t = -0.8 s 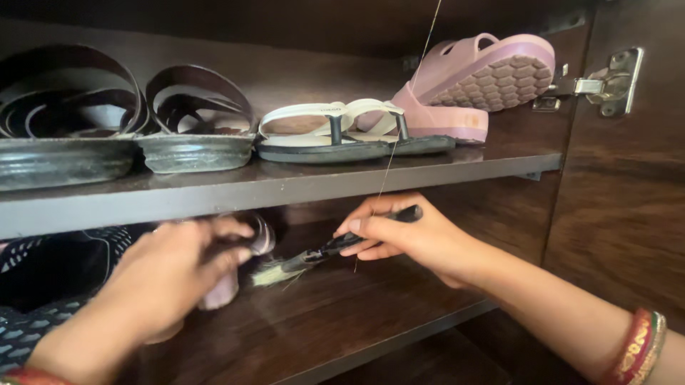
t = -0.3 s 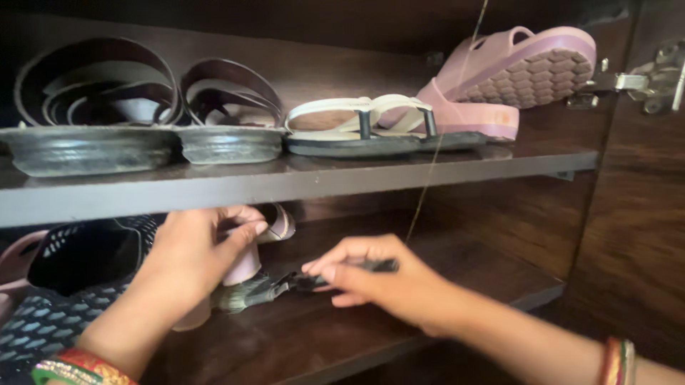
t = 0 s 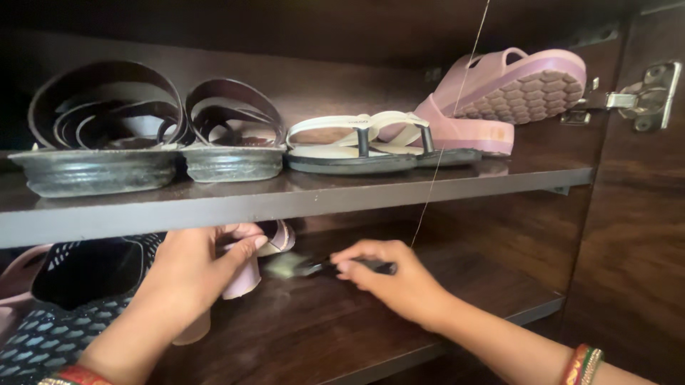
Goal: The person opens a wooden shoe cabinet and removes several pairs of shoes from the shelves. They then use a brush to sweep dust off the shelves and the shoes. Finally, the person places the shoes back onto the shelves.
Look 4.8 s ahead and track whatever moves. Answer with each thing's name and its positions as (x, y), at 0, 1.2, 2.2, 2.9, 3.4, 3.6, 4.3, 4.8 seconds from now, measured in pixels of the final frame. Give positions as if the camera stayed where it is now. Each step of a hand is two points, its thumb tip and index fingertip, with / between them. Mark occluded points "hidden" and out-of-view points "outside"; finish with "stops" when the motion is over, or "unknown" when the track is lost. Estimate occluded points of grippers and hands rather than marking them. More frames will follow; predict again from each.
black-handled paintbrush: (321, 266) (329, 271) (327, 261) (265, 262) (258, 295) (250, 277) (218, 344) (230, 301)
pair of lilac heeled sandals: (246, 259) (239, 269) (213, 250) (214, 234) (214, 239) (210, 239) (201, 239) (194, 240)
left hand: (261, 242)/(253, 237) (259, 283)/(243, 263) (224, 265)/(198, 236) (210, 227)/(176, 229) (208, 233)/(178, 233) (208, 232)/(175, 231) (207, 235)/(172, 221) (203, 236)/(168, 227)
right hand: (347, 269)/(337, 264) (371, 231)/(355, 245) (374, 224)/(354, 235) (285, 262)/(276, 259) (297, 265)/(278, 271) (278, 264)/(263, 264) (267, 303)/(248, 317) (270, 269)/(249, 283)

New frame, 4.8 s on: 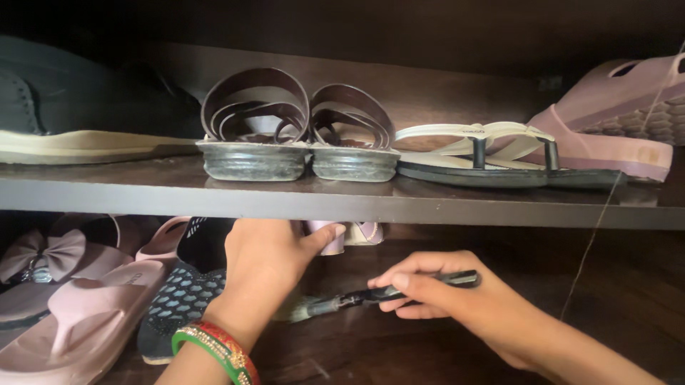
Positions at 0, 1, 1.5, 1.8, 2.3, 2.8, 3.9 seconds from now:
black-handled paintbrush: (362, 297) (378, 280) (354, 329) (401, 334) (487, 302) (401, 306) (456, 322)
pair of lilac heeled sandals: (329, 234) (328, 236) (330, 233) (332, 234) (330, 236) (338, 237) (333, 254)
left hand: (338, 231)/(307, 218) (337, 237)/(304, 224) (338, 238)/(306, 220) (340, 240)/(304, 224) (339, 246)/(305, 224) (344, 249)/(309, 233) (345, 284)/(325, 247)
right hand: (404, 275)/(378, 284) (427, 251)/(397, 262) (398, 300)/(375, 313) (452, 294)/(432, 312) (531, 260)/(514, 275) (453, 277)/(426, 291) (498, 260)/(494, 300)

